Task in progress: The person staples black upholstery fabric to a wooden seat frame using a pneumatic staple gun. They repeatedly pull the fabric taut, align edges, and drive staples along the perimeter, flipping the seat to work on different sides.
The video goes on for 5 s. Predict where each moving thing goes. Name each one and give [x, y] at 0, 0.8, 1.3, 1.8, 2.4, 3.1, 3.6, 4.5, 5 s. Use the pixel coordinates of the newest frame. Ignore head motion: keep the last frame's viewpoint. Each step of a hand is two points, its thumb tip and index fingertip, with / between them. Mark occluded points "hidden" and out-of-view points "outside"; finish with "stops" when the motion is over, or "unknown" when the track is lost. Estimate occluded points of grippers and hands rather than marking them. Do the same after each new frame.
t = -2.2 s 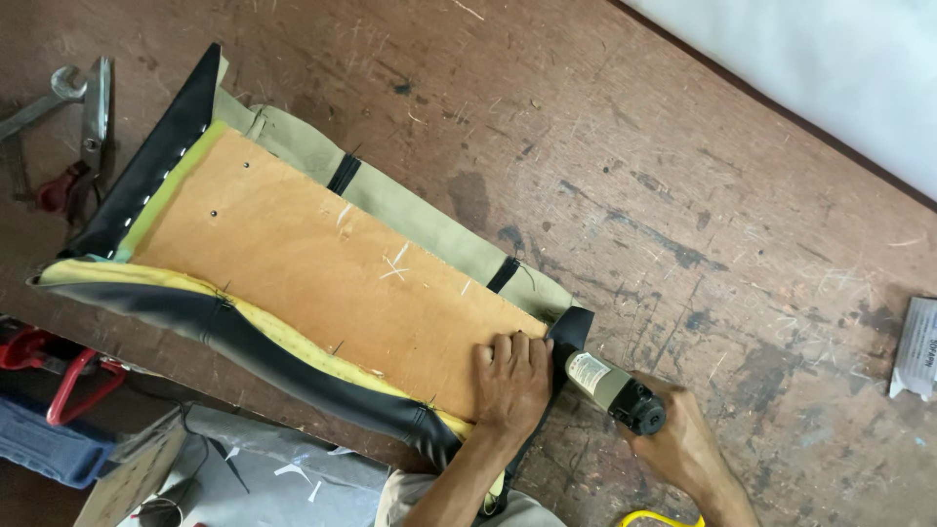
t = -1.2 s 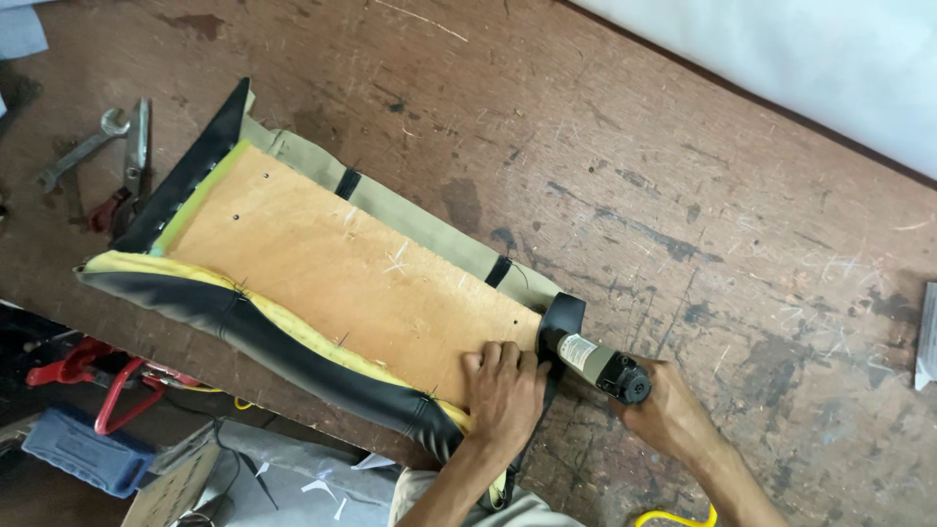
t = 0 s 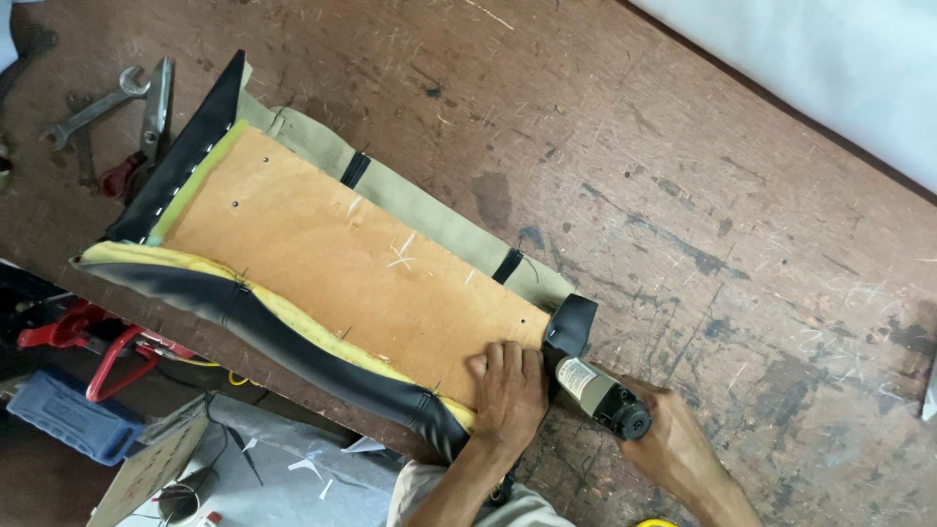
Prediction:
wooden seat panel with black upholstery: [340, 272] [345, 259] [357, 256] [361, 252] [358, 248] [358, 244] [364, 236] stops
pneumatic staple gun: [597, 394] [589, 363] [596, 394] [588, 399] [584, 412] [580, 394] [578, 414] [573, 434] [563, 436]
left hand: [536, 369]/[533, 362] [528, 369]/[518, 361] [524, 371]/[518, 363] [526, 373]/[520, 363] [525, 360]/[517, 357] [523, 359]/[513, 354] [515, 375]/[509, 357] [517, 375]/[515, 362] [518, 370]/[516, 363]
right hand: [630, 431]/[614, 378] [607, 387]/[604, 366] [617, 419]/[605, 373] [622, 427]/[601, 369] [613, 441]/[598, 382] [609, 422]/[594, 371] [607, 442]/[594, 382] [602, 457]/[582, 395] [597, 462]/[570, 391]

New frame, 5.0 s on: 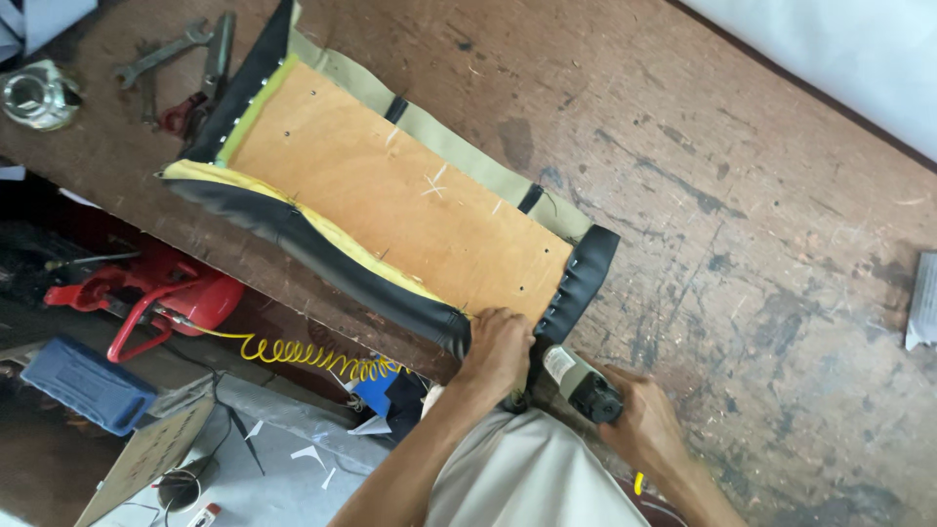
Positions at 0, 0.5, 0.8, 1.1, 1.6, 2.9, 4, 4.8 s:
wooden seat panel with black upholstery: [392, 208] [395, 209] [396, 211] [394, 205] [398, 201] [417, 190] [471, 234] [504, 256]
pneumatic staple gun: [580, 384] [575, 397] [567, 397] [621, 401] [792, 338] [782, 358] stops
left hand: [531, 338]/[529, 333] [514, 362]/[515, 347] [511, 360]/[514, 346] [510, 351]/[508, 342] [502, 334]/[498, 317] [393, 240]/[371, 231] [628, 319]/[629, 313] [592, 355]/[597, 331]
right hand: [610, 416]/[582, 353] [604, 429]/[576, 361] [592, 426]/[573, 368] [627, 435]/[631, 387] [746, 334]/[796, 328] [531, 286]/[554, 256] [629, 327]/[637, 311] [586, 358]/[598, 337]

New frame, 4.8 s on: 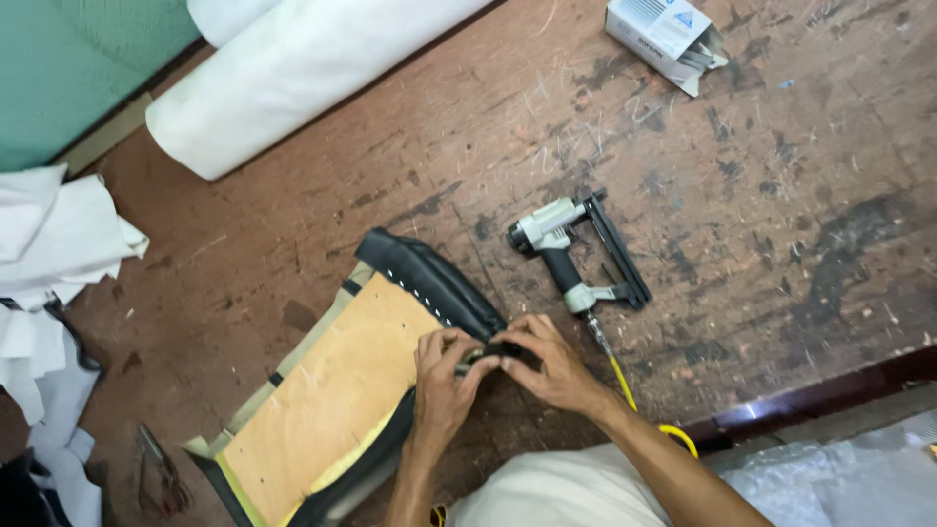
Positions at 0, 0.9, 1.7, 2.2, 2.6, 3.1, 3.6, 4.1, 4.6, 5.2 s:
wooden seat panel with black upholstery: [346, 389] [347, 395] [345, 396] [358, 412] [365, 413] [355, 395] [355, 407] [365, 420] [370, 431] [377, 411]
pneumatic staple gun: [580, 252] [580, 252] [580, 252] [580, 252] [580, 252] [590, 247] [624, 290] [567, 345] [579, 339] [568, 333]
left hand: [497, 363]/[481, 344] [492, 381]/[485, 362] [476, 355]/[473, 354] [478, 384]/[476, 383] [484, 399]/[482, 391] [497, 352]/[492, 355] [513, 323]/[507, 327] [524, 315]/[521, 317] [531, 318]/[529, 319] [521, 336]/[516, 342]
right hand: [504, 364]/[497, 340] [505, 380]/[508, 364] [498, 434]/[484, 388] [480, 487]/[482, 441] [491, 497]/[485, 459] [582, 306]/[619, 254] [632, 308]/[641, 290] [629, 373]/[640, 363] [637, 366]/[650, 362] [624, 361]/[609, 335]

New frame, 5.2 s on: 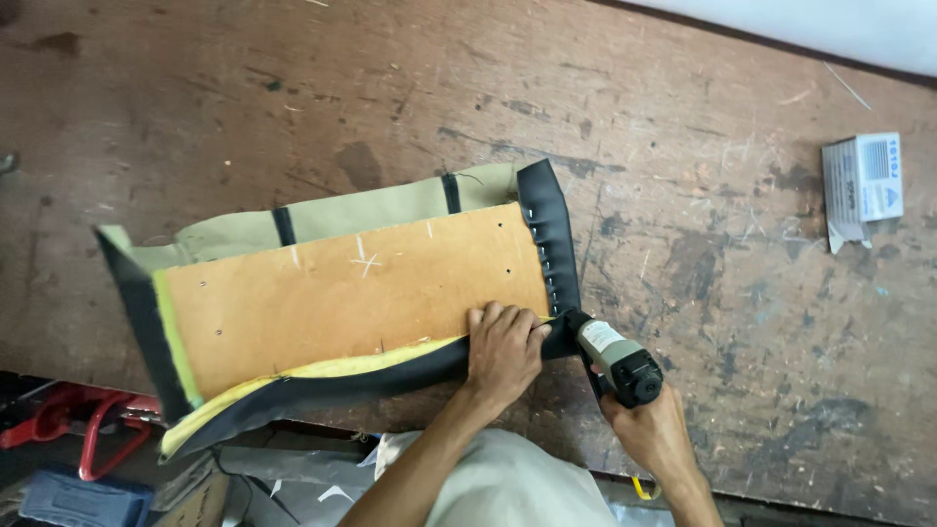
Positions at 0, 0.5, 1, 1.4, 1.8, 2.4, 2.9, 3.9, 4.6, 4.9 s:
wooden seat panel with black upholstery: [356, 305] [359, 306] [357, 321] [357, 326] [351, 325] [351, 339] [347, 334] [355, 328] [363, 320] [367, 316]
pneumatic staple gun: [616, 362] [610, 364] [606, 371] [627, 389] [623, 389] [606, 381] [609, 382] [598, 391] [582, 392] [584, 397]
left hand: [548, 328]/[536, 329] [551, 318]/[540, 317] [558, 330]/[547, 330] [565, 342]/[553, 342] [564, 334]/[555, 336] [562, 364]/[551, 345] [544, 354]/[533, 352] [528, 353]/[520, 349] [534, 346]/[525, 343] [520, 348]/[522, 343]
right hand: [612, 400]/[608, 371] [607, 406]/[614, 394] [604, 418]/[601, 385] [621, 439]/[616, 396] [618, 441]/[619, 408] [606, 429]/[600, 409] [605, 429]/[598, 399] [593, 435]/[587, 407] [573, 429]/[572, 409] [575, 432]/[575, 410]

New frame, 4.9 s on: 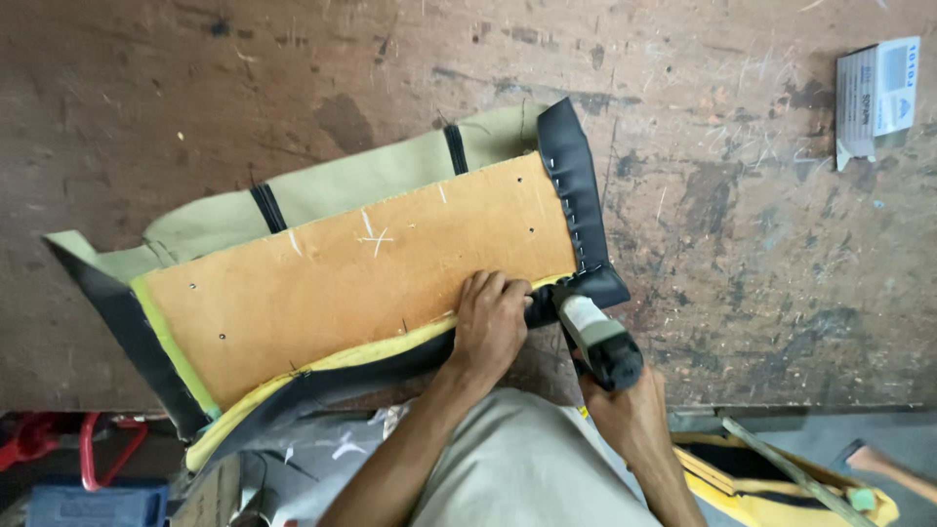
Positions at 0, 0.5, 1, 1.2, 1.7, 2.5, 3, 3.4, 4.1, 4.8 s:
wooden seat panel with black upholstery: [357, 284] [360, 288] [368, 279] [369, 285] [370, 281] [374, 254] [358, 235] [345, 227] [286, 41] [415, 210]
pneumatic staple gun: [597, 340] [583, 341] [584, 358] [579, 355] [574, 363] [741, 318] [751, 243] [763, 261] stops
left hand: [524, 297]/[526, 291] [533, 296]/[528, 288] [530, 290]/[515, 281] [522, 286]/[518, 284] [522, 285]/[518, 282] [347, 319]/[335, 311] [406, 294]/[385, 287] [368, 252]/[346, 252] outside [189, 166]/[171, 192]
right hand: [586, 373]/[584, 351] [576, 373]/[576, 358] [574, 391]/[578, 371] [568, 386]/[568, 366] [564, 396]/[572, 386] [716, 325]/[743, 322] [708, 220]/[799, 197] [645, 225]/[683, 178] outside [627, 159]/[617, 169]

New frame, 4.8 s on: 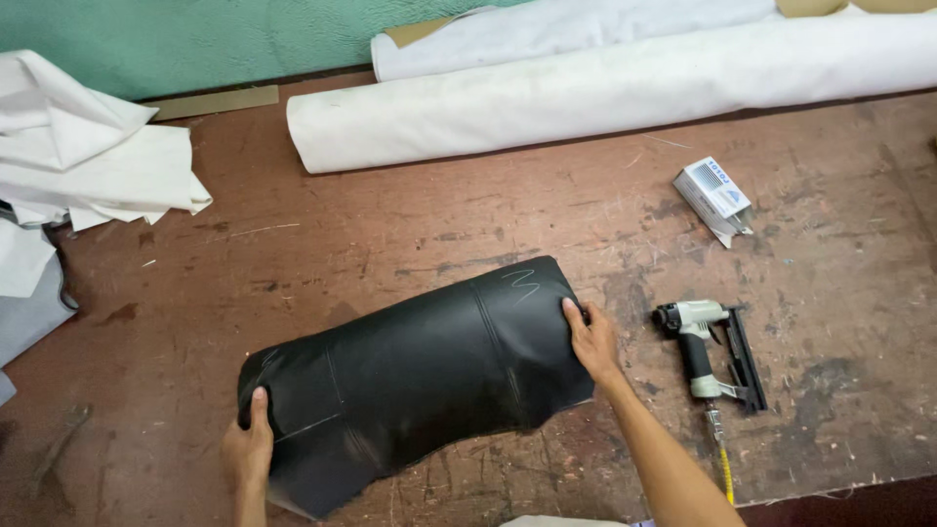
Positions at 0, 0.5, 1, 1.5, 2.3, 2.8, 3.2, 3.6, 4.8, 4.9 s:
wooden seat panel with black upholstery: [419, 381] [442, 363] [481, 294] [488, 312] [502, 301] [492, 319] [490, 322] stops
left hand: [261, 388]/[251, 413] [249, 369]/[263, 383] [246, 378]/[231, 351] [377, 464]/[334, 435] [446, 480]/[411, 465] [446, 487]/[422, 479] [459, 493]/[431, 485] [448, 495]/[439, 483] [459, 491]/[445, 477] [451, 487]/[442, 473]
right hand: [565, 298]/[570, 307] [558, 267]/[562, 274] [594, 235]/[589, 222] [626, 282]/[625, 258] [605, 252]/[589, 253] [485, 415]/[476, 395] [440, 464]/[442, 457] [446, 464]/[448, 458] [451, 486]/[426, 464] [455, 488]/[427, 469]

